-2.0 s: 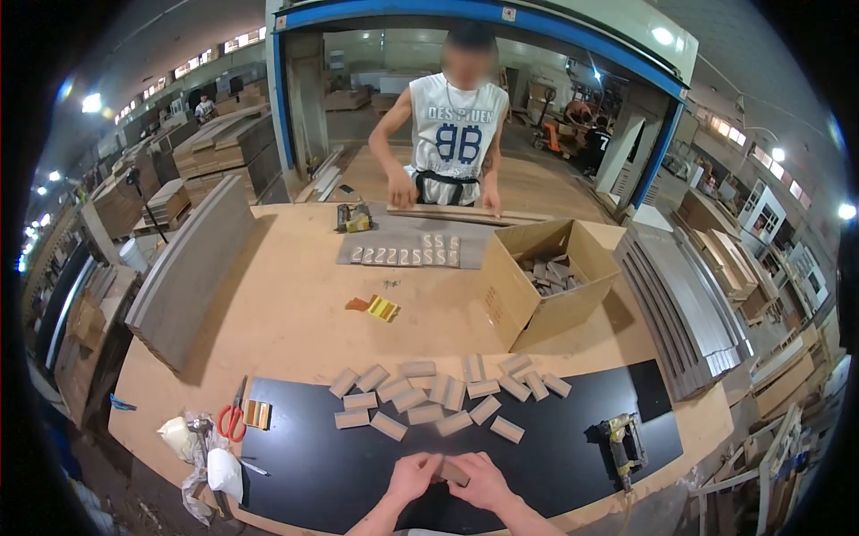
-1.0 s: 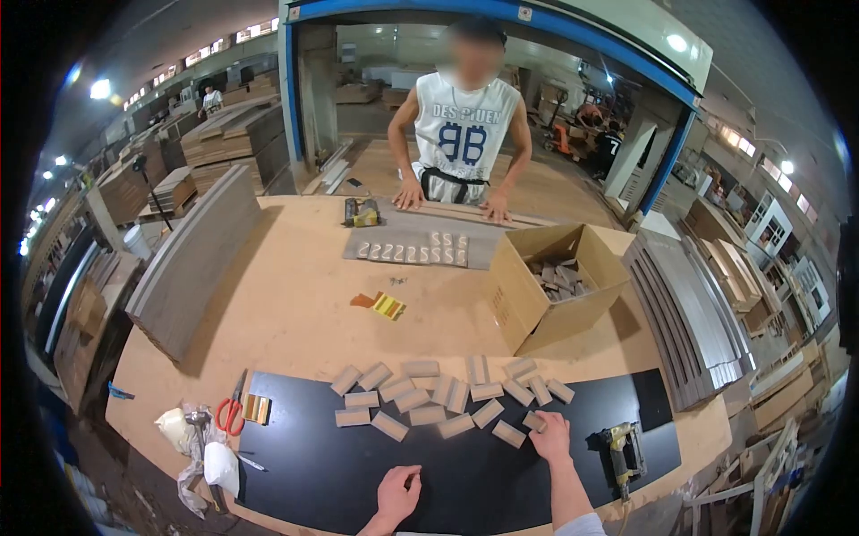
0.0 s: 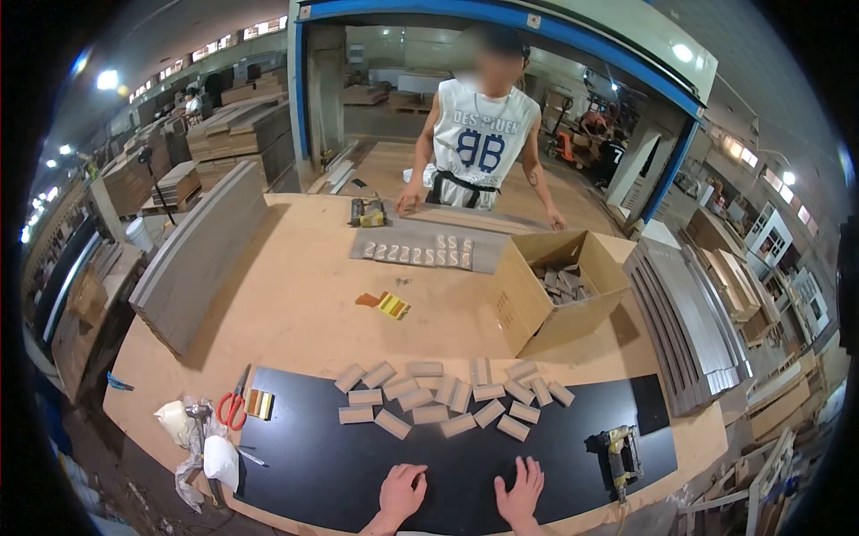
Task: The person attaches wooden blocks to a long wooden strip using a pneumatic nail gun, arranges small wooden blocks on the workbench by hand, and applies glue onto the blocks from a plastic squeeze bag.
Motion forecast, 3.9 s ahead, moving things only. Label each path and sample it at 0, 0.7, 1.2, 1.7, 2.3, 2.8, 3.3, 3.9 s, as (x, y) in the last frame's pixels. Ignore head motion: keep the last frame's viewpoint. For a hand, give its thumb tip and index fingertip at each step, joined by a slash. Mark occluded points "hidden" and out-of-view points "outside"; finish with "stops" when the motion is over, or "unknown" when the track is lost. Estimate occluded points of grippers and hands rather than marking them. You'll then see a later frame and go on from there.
left hand: (423, 477)/(425, 470) (402, 480)/(404, 472) (347, 479)/(341, 468) (348, 479)/(341, 468) (350, 483)/(344, 470) (350, 484)/(345, 472) (333, 485)/(328, 474) (278, 478)/(274, 469)
right hand: (498, 480)/(519, 459) (492, 488)/(508, 470) (492, 489)/(506, 472) (491, 489)/(506, 472) (492, 488)/(505, 472) (492, 486)/(506, 470) (491, 488)/(505, 471) (442, 481)/(454, 464)

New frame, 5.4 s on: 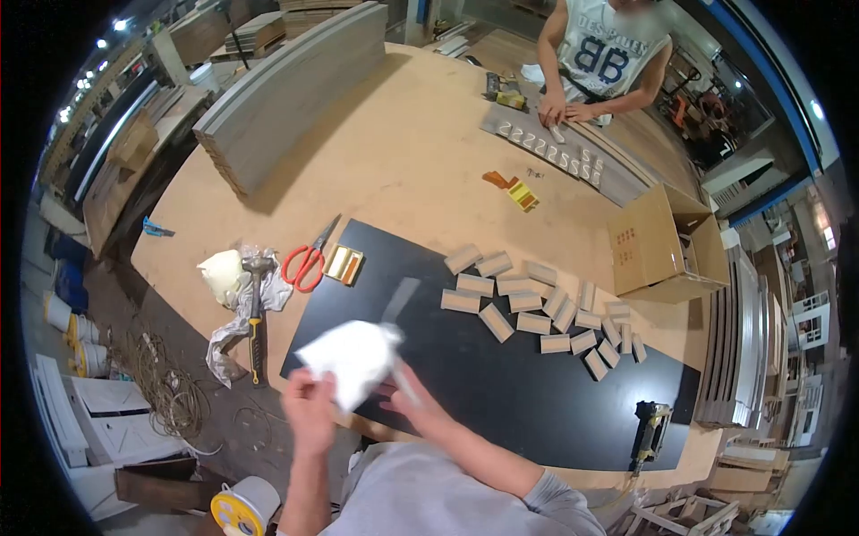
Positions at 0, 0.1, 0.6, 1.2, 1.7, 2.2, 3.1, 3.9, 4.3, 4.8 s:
white plastic glue squeeze bag: (352, 359) (419, 370) (496, 355) (493, 360) (553, 350) (491, 298) (511, 303) (499, 279) (523, 284) (524, 263)
left hand: (330, 376)/(322, 384) (386, 389)/(376, 392) (455, 373)/(446, 348) (415, 355)/(415, 354) (416, 331)/(406, 300) (448, 313)/(442, 265) (447, 312)/(445, 265) unknown
right hand: (394, 391)/(389, 361) (430, 367)/(407, 347) (537, 353)/(494, 328) (524, 358)/(499, 334) (589, 345)/(552, 316) (492, 282)/(498, 280) (509, 291)/(522, 285) (496, 265)/(508, 263) (522, 270)/(532, 267) (526, 246)/(533, 247)

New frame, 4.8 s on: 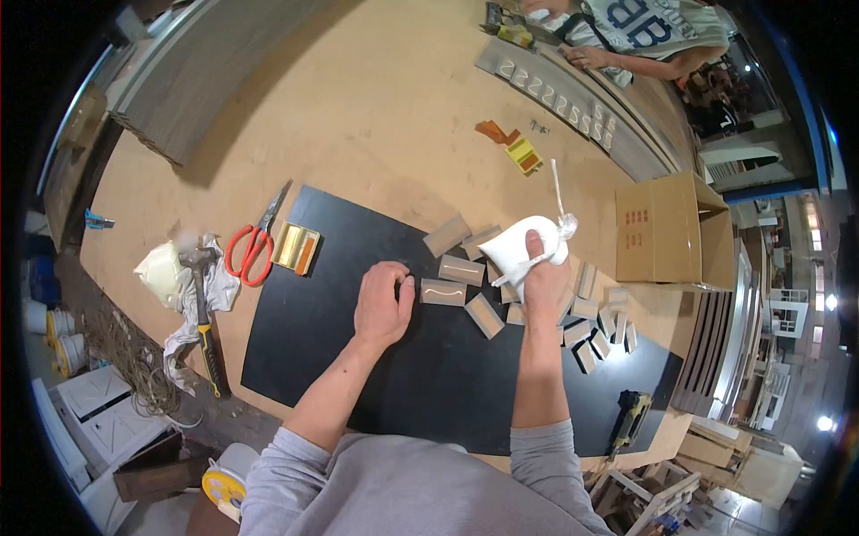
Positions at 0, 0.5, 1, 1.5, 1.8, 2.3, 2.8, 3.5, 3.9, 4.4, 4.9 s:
white plastic glue squeeze bag: (523, 249) (541, 245) (538, 249) (484, 230) (502, 224) (562, 285) (543, 280) (560, 274) (559, 293) (564, 294) (574, 301)
right hand: (529, 231)/(536, 229) (543, 225)/(552, 223) (551, 229)/(551, 226) (482, 213)/(493, 210) (505, 202)/(513, 203) (608, 284)/(573, 248) (565, 263)/(562, 255) (575, 255)/(576, 252) (579, 275)/(578, 271) (581, 281)/(581, 276) (584, 287)/(591, 285)

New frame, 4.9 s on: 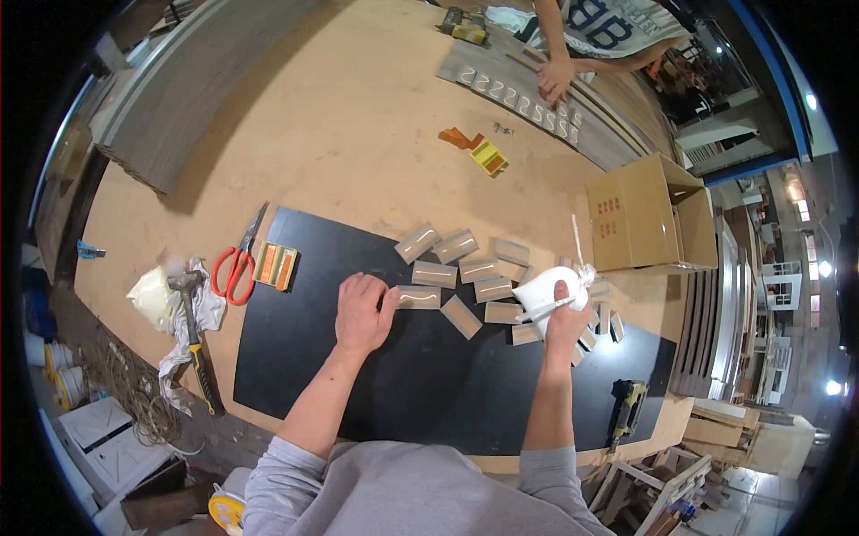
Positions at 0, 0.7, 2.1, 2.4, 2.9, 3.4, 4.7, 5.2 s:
white plastic glue squeeze bag: (550, 295) (502, 314) (560, 324) (558, 327) (574, 289) (560, 310) (572, 335) (563, 343)
right hand: (558, 280)/(566, 277) (507, 299)/(520, 292) (572, 308)/(577, 307) (573, 312)/(578, 308) (588, 273)/(592, 277) (575, 295)/(580, 296) (590, 324)/(592, 321) (577, 330)/(582, 329)

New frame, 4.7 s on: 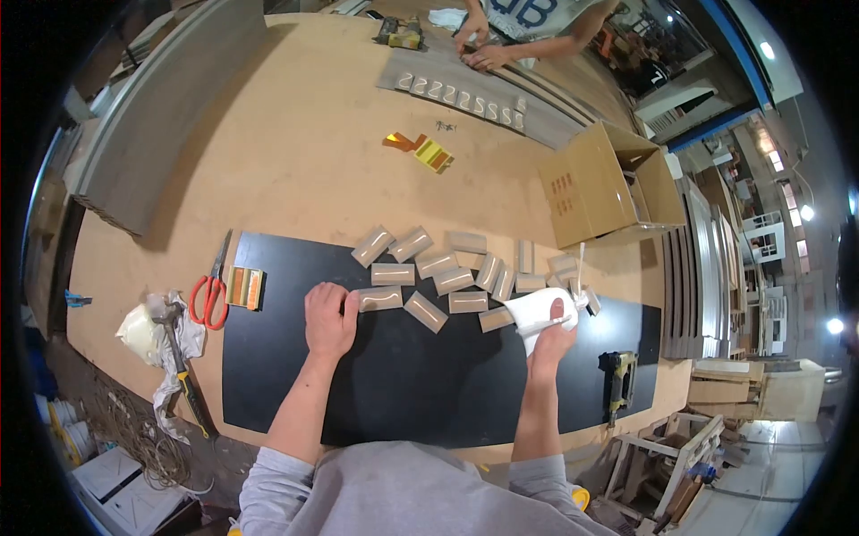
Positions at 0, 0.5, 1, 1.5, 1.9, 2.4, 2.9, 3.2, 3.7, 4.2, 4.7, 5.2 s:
white plastic glue squeeze bag: (541, 314) (533, 323) (547, 323) (507, 248) (495, 240) (517, 243) (508, 404) (499, 408) (517, 408) (600, 383) (575, 330) (560, 312)
left hand: (355, 294)/(346, 301) (356, 293)/(347, 301) (356, 293)/(347, 301) (356, 294)/(347, 301) (356, 293)/(347, 300) (356, 294)/(347, 301) (358, 303)/(347, 310) (360, 347)/(348, 350) (367, 384)/(357, 382) (375, 363)/(356, 349) stops
right hand: (556, 299)/(559, 297) (545, 308)/(551, 307) (559, 306)/(564, 304) (525, 231)/(525, 227) (502, 220)/(512, 220) (524, 227)/(533, 229) (544, 393)/(519, 375) (541, 419)/(502, 390) (546, 386)/(515, 382) (625, 379)/(606, 356) (589, 318)/(586, 310) (564, 298)/(567, 293)

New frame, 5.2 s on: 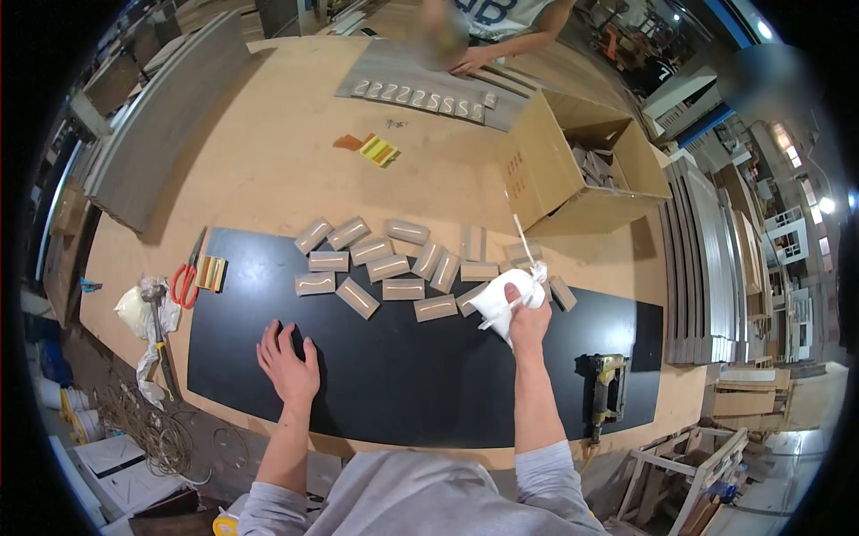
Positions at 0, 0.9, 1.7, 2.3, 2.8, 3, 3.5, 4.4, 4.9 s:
white plastic glue squeeze bag: (506, 300) (512, 274) (531, 273) (510, 234) (511, 258) (519, 262) (546, 306) (559, 325) (537, 326)
right hand: (506, 283)/(516, 280) (518, 256)/(524, 255) (536, 256)/(543, 254) (512, 211)/(524, 215) (510, 237)/(523, 239) (524, 244)/(532, 244) (556, 288)/(563, 286) (570, 310)/(573, 306) (541, 311)/(550, 309)

